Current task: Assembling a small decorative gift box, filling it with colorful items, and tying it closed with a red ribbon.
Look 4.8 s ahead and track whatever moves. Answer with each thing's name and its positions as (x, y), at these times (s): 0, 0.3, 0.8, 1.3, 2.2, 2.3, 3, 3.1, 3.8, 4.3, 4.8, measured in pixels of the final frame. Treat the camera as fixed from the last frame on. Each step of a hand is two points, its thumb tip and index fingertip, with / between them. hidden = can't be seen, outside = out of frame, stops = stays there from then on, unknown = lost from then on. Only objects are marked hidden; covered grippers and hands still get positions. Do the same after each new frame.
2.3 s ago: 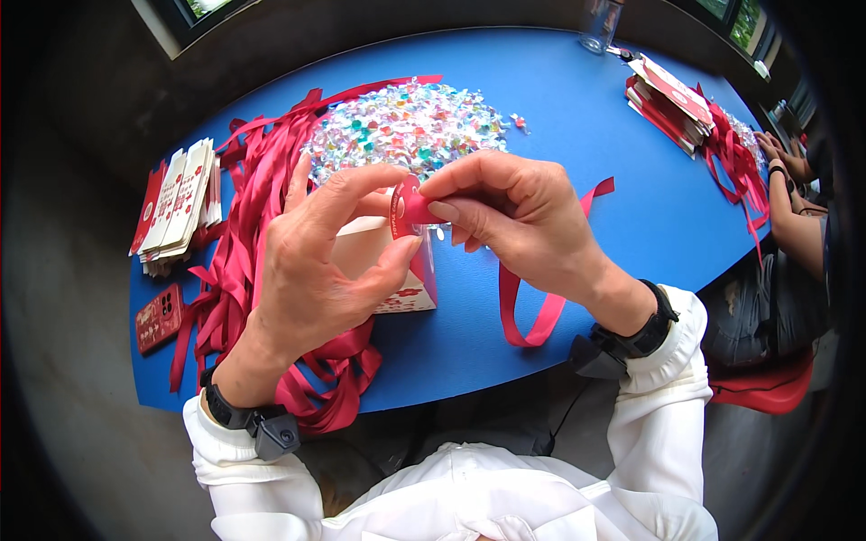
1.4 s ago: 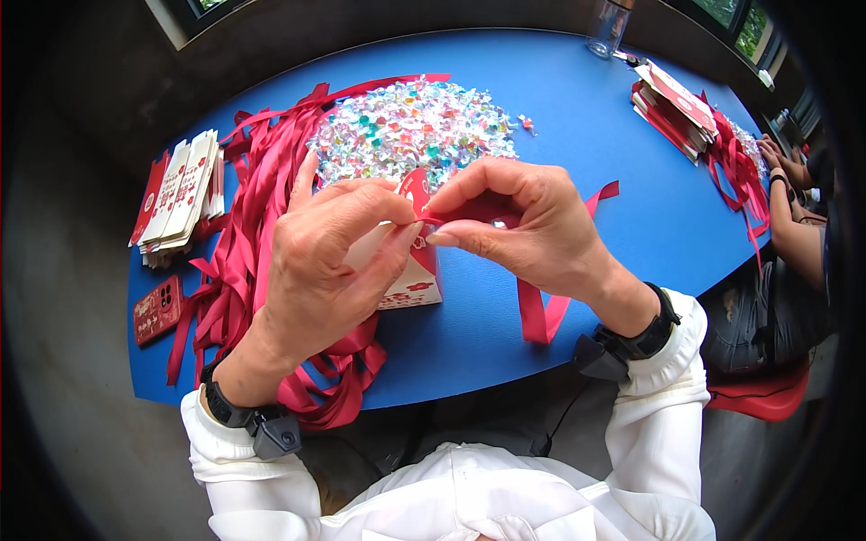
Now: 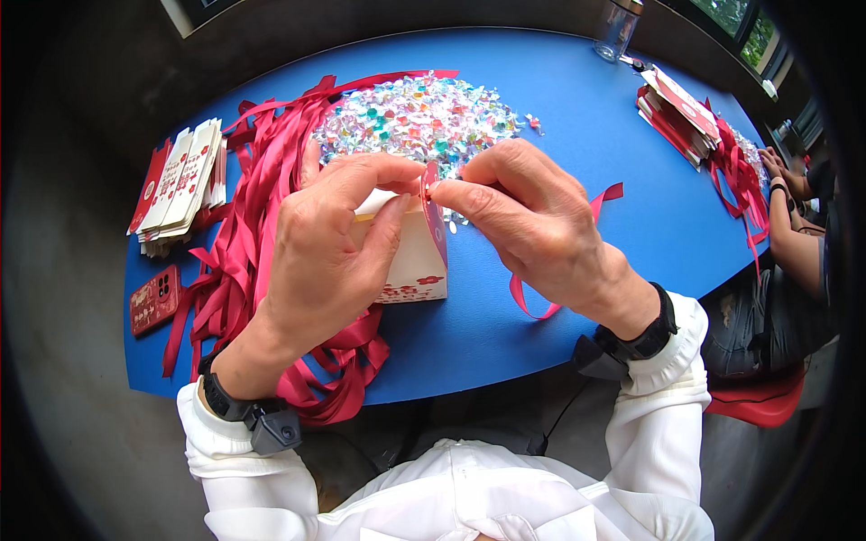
white and red gift box: (414, 252) (416, 253) (425, 256) (406, 251) (381, 270) (382, 271) (376, 272) (372, 272) (365, 281) (367, 287) (378, 268)
red satin ribbon: (518, 291) (516, 288) (467, 185) (468, 197) (362, 224) (360, 224) (345, 222) (343, 221) (364, 208) (352, 216) (354, 218)
left hand: (405, 206)/(408, 177) (405, 202)/(408, 190) (405, 207)/(407, 200) (361, 198)/(364, 183) (359, 284)/(330, 151) (363, 285)/(332, 153) (365, 295)/(334, 158) (337, 268)/(329, 165) (302, 212)/(317, 216) (240, 189)/(266, 190) (143, 216)/(266, 138)
right hand: (463, 213)/(443, 186) (459, 208)/(438, 184) (438, 214)/(427, 163) (435, 224)/(428, 175) (358, 199)/(378, 205) (356, 200)/(376, 206) (328, 204)/(360, 213) (328, 204)/(357, 213) (313, 242)/(336, 174) (337, 240)/(340, 174) (337, 212)/(365, 120)

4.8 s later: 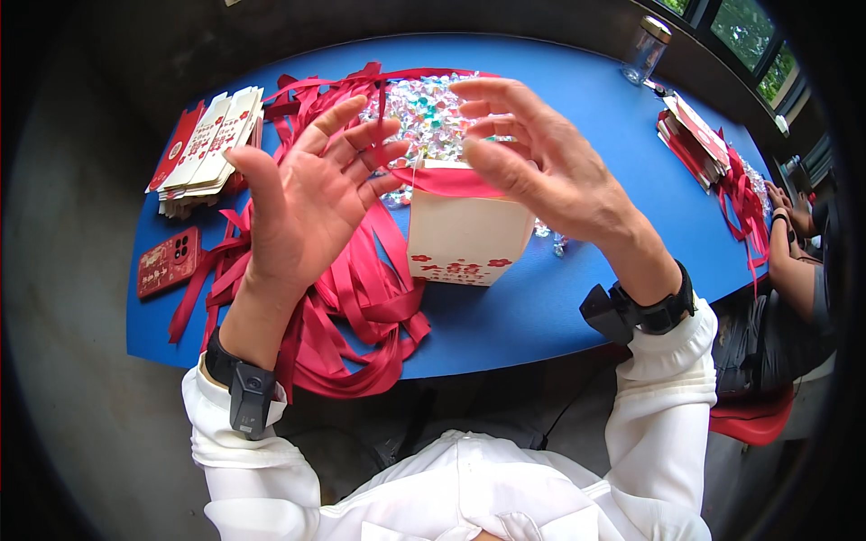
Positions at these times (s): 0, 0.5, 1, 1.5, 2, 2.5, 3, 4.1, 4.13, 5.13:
white and red gift box: (465, 227) (479, 235) (473, 238) (469, 253) (466, 268) (481, 247) (493, 250) (472, 257) (472, 256) (514, 273)
red satin ribbon: (449, 180) (485, 176) (476, 180) (468, 187) (480, 209) (500, 205) (495, 205) (487, 174) stops
left hand: (230, 138)/(357, 98) (428, 172)/(417, 164) (411, 177)/(403, 183) (430, 201)/(423, 197) (433, 205)/(425, 199) (415, 191)/(419, 184) (396, 129)/(417, 131) (457, 193)/(459, 169) (459, 192)/(462, 173) (470, 167)/(497, 161)
right hand: (456, 165)/(458, 100) (501, 232)/(510, 145) (489, 214)/(492, 142) (469, 214)/(470, 180) (455, 244)/(449, 187) (484, 249)/(467, 129) (533, 185)/(490, 141) (493, 141)/(482, 137) (497, 143)/(482, 137) (511, 164)/(466, 96)

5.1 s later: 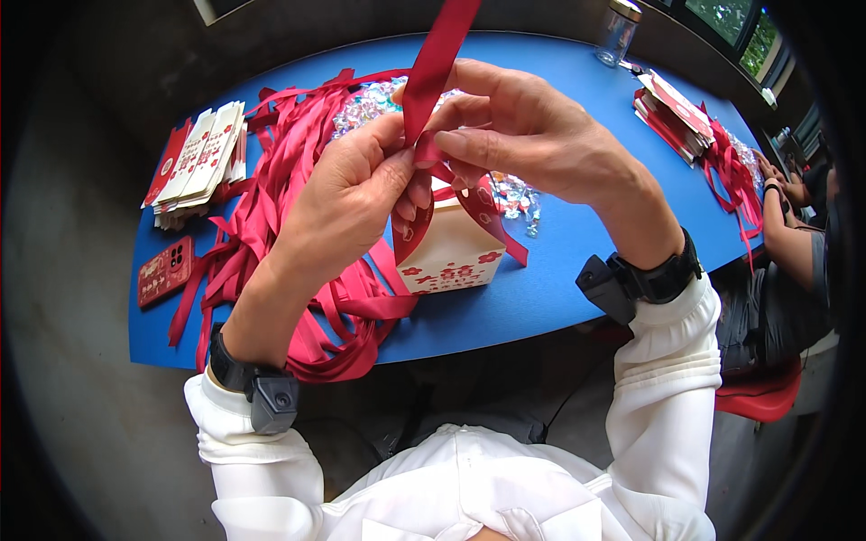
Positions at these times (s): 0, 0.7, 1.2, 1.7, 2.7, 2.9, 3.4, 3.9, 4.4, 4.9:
white and red gift box: (449, 238) (462, 243) (464, 245) (462, 244) (460, 235) (465, 243) (450, 251) (440, 228) (450, 224) (444, 221)
red satin ribbon: (426, 149) (426, 138) (408, 146) (461, 141) (413, 157) (453, 203) (484, 196) (451, 139) (483, 145) (501, 148)
left hand: (409, 147)/(438, 139) (472, 165)/(481, 151) (429, 161)/(449, 158) (458, 161)/(461, 156) (403, 154)/(434, 141) (388, 156)/(430, 146) (362, 135)/(421, 114) (436, 146)/(444, 91) (449, 152)/(438, 145) (432, 148)/(452, 146)
right hand: (438, 135)/(396, 82) (446, 118)/(411, 113) (451, 148)/(404, 114) (471, 133)/(422, 100) (457, 208)/(469, 113) (446, 219)/(450, 150) (441, 221)/(422, 174) (431, 148)/(419, 110) (453, 113)/(441, 106) (456, 94)/(433, 87)

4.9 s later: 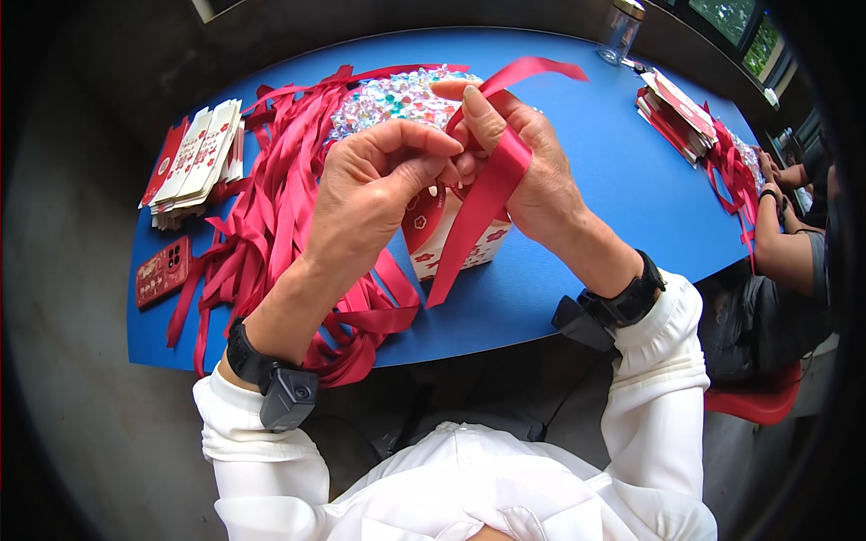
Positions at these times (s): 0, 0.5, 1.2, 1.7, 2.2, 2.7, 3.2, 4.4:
white and red gift box: (444, 227) (447, 223) (446, 226) (457, 224) (464, 222) (454, 233) (465, 235) (450, 210)
red satin ribbon: (503, 151) (481, 151) (465, 169) (505, 144) (425, 158) (436, 182) (441, 186) (455, 174)
left hand: (432, 151)/(453, 149) (428, 150)/(436, 143) (418, 156)/(426, 159) (454, 156)/(465, 146) (464, 167)/(453, 166) (453, 181)/(439, 171) (448, 163)/(447, 148) (415, 174)/(404, 174)
right hand: (458, 96)/(433, 88) (429, 152)/(435, 87) (433, 191)/(431, 154) (451, 145)/(460, 124) (479, 154)/(471, 145) (461, 171)/(461, 160) (463, 177)/(475, 176) (504, 125)/(497, 162)

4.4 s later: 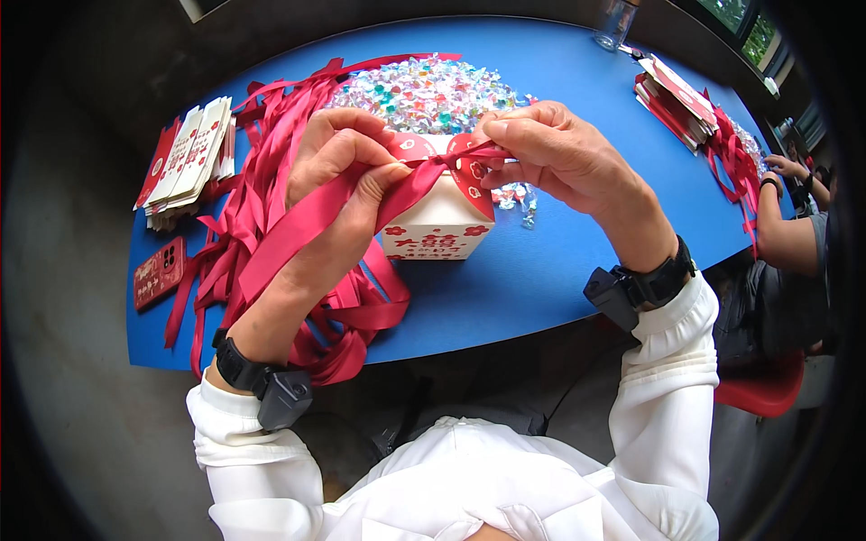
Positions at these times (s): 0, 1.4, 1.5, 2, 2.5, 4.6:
white and red gift box: (436, 200) (449, 205) (451, 205) (433, 216) (451, 213) (441, 239)
red satin ribbon: (440, 162) (445, 171) (446, 169) (429, 177) (443, 182) (447, 175)
left hand: (399, 163)/(388, 164) (406, 211)/(382, 206) (419, 229)/(390, 209) (381, 190)/(375, 233) (401, 173)/(412, 205) (392, 213)/(422, 169)
right hand: (490, 109)/(484, 148) (496, 107)/(467, 135) (499, 108)/(467, 136) (505, 118)/(489, 145) (531, 91)/(521, 131) (407, 216)/(438, 202)

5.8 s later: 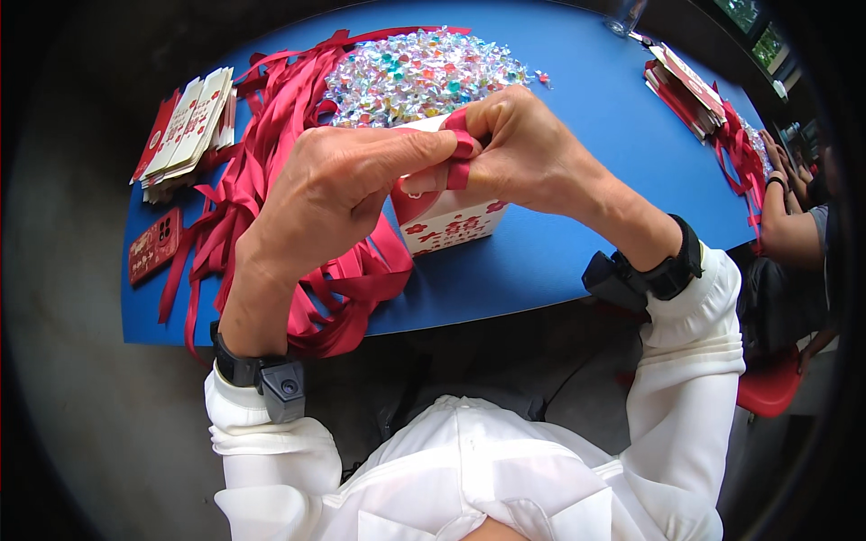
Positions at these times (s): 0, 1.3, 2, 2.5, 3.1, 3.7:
white and red gift box: (447, 207) (447, 190) (441, 178) (436, 179) (443, 180) (390, 6)
red satin ribbon: (463, 146) (436, 135) (441, 145) (433, 151) (440, 147) outside
left hand: (392, 167)/(456, 137) (410, 142)/(404, 129) (371, 165)/(373, 156) (355, 174)/(357, 177) (364, 166)/(370, 145) (324, 123)/(341, 105)
right hand: (421, 185)/(435, 169) (463, 137)/(439, 146) (510, 135)/(514, 144) (510, 137)/(513, 148) (494, 236)/(474, 117) (413, 9)/outside

